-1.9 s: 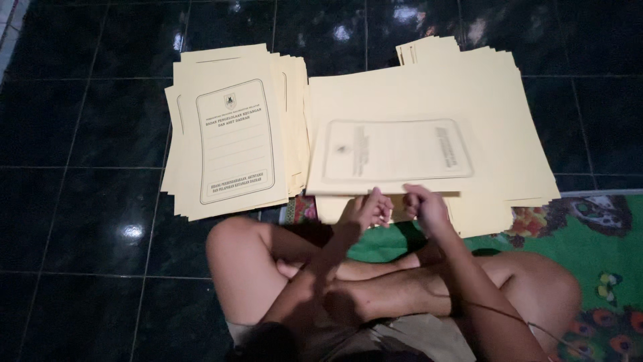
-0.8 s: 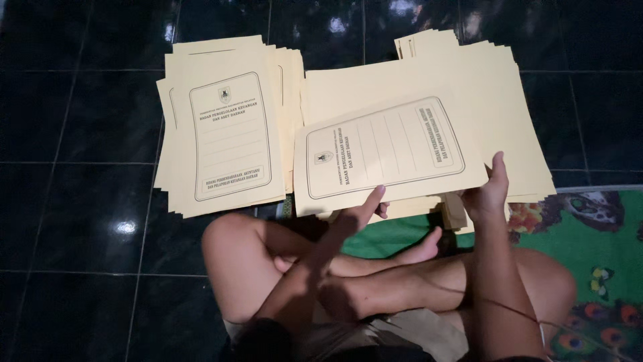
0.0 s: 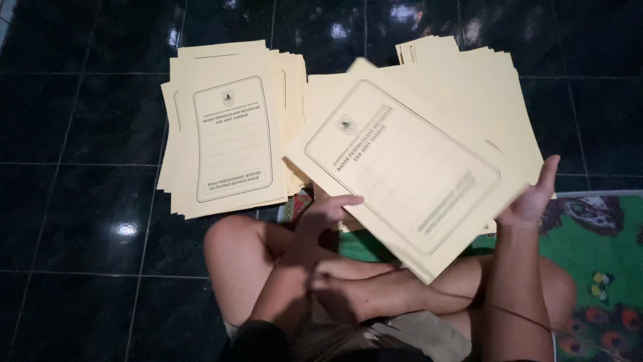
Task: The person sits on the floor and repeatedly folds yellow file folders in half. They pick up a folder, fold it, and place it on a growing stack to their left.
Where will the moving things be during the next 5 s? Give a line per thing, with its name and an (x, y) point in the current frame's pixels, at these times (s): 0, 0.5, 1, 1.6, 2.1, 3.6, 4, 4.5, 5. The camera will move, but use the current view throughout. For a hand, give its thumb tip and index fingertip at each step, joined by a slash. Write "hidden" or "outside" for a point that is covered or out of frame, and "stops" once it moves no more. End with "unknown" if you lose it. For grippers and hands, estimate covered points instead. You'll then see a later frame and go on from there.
yellow printed file folder: (404, 169) (385, 167) (378, 181) (326, 166) (139, 138) (216, 144) stops
yellow printed file folder: (442, 106) (442, 106) (442, 106) (442, 106) (442, 106) (442, 106) (452, 139) (358, 117) (330, 118)
left hand: (347, 212)/(360, 200) (347, 185)/(327, 153) (338, 176)/(323, 149) (310, 174)/(297, 146) (175, 146)/(159, 125) (381, 226)/(377, 191) (413, 222)/(386, 234) (341, 173)/(338, 178) (353, 184)/(350, 178)
right hand: (556, 158)/(511, 133) (461, 181)/(444, 161) (432, 187)/(436, 175) (381, 184)/(404, 158) (273, 128)/(278, 103) (394, 223)/(396, 191) (420, 174)/(411, 162) (396, 176)/(391, 180) (385, 178)/(381, 188)

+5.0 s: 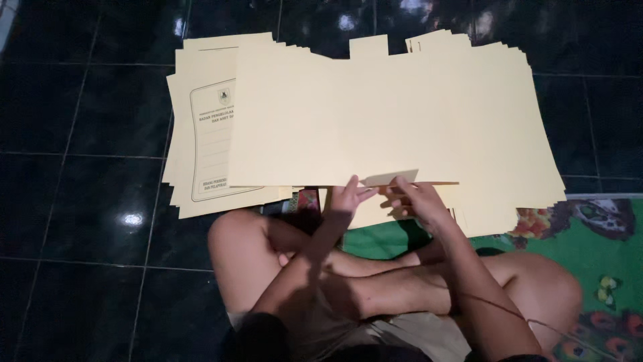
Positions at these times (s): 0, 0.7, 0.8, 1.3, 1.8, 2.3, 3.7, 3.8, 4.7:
yellow printed file folder: (345, 121) (344, 124) (343, 124) (341, 125) (334, 115) (329, 115) (374, 114) (372, 110) (388, 109)
left hand: (360, 181)/(357, 175) (378, 187)/(377, 185) (376, 185)/(377, 184) (372, 190)/(370, 186) (344, 174)/(344, 174) (383, 181)/(367, 194) (348, 175)/(346, 176) (345, 171)/(341, 175) (373, 183)/(378, 200)
right hand: (393, 177)/(389, 187) (412, 172)/(400, 191) (411, 169)/(398, 190) (438, 176)/(446, 156) (402, 188)/(418, 183) (378, 204)/(394, 216) (412, 171)/(403, 193) (410, 171)/(401, 194) (395, 177)/(395, 190)

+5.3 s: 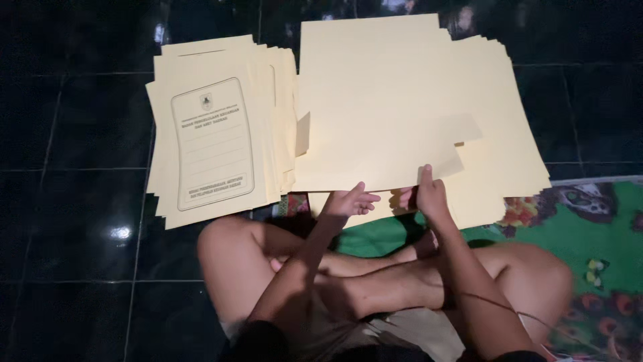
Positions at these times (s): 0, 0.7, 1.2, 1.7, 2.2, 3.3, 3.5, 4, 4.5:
yellow printed file folder: (374, 109) (376, 107) (377, 106) (378, 104) (418, 93) (398, 116) (385, 110) (386, 107) (374, 118)
left hand: (365, 183)/(375, 198) (368, 183)/(379, 200) (367, 181)/(380, 196) (379, 177)/(389, 202) (336, 168)/(360, 184) (396, 185)/(403, 210) (382, 219)/(371, 217) (384, 187)/(386, 225) (354, 219)/(356, 249)
right hand: (428, 163)/(402, 190) (443, 153)/(440, 180) (419, 165)/(400, 190) (380, 176)/(381, 199) (455, 146)/(441, 169) (461, 151)/(438, 168) (474, 144)/(450, 165) (433, 155)/(418, 175) (483, 143)/(457, 161)

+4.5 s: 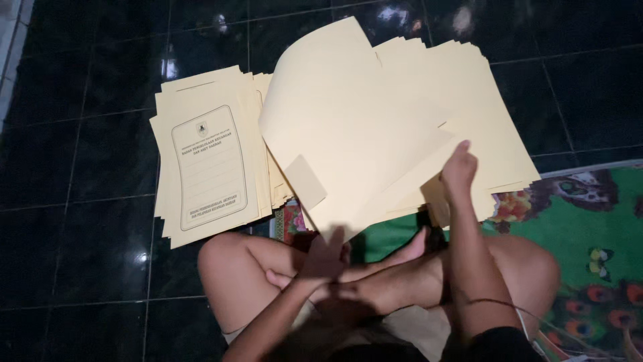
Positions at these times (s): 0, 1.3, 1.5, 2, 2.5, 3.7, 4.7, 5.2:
yellow printed file folder: (354, 129) (400, 107) (389, 106) (379, 114) (349, 133) (357, 134) (354, 131) (362, 139)
left hand: (343, 227)/(348, 256) (345, 209)/(324, 194) (373, 230)/(333, 179) (317, 186)/(294, 169) (278, 177)/(243, 173) (363, 198)/(367, 210) (347, 198)/(357, 200) (344, 199)/(358, 206)
right hand: (462, 142)/(442, 162) (453, 151)/(443, 165) (437, 156)/(430, 174) (393, 199)/(393, 184) (395, 152)/(406, 164) (399, 166)/(396, 189) (395, 170)/(399, 172) (390, 183)/(397, 161)

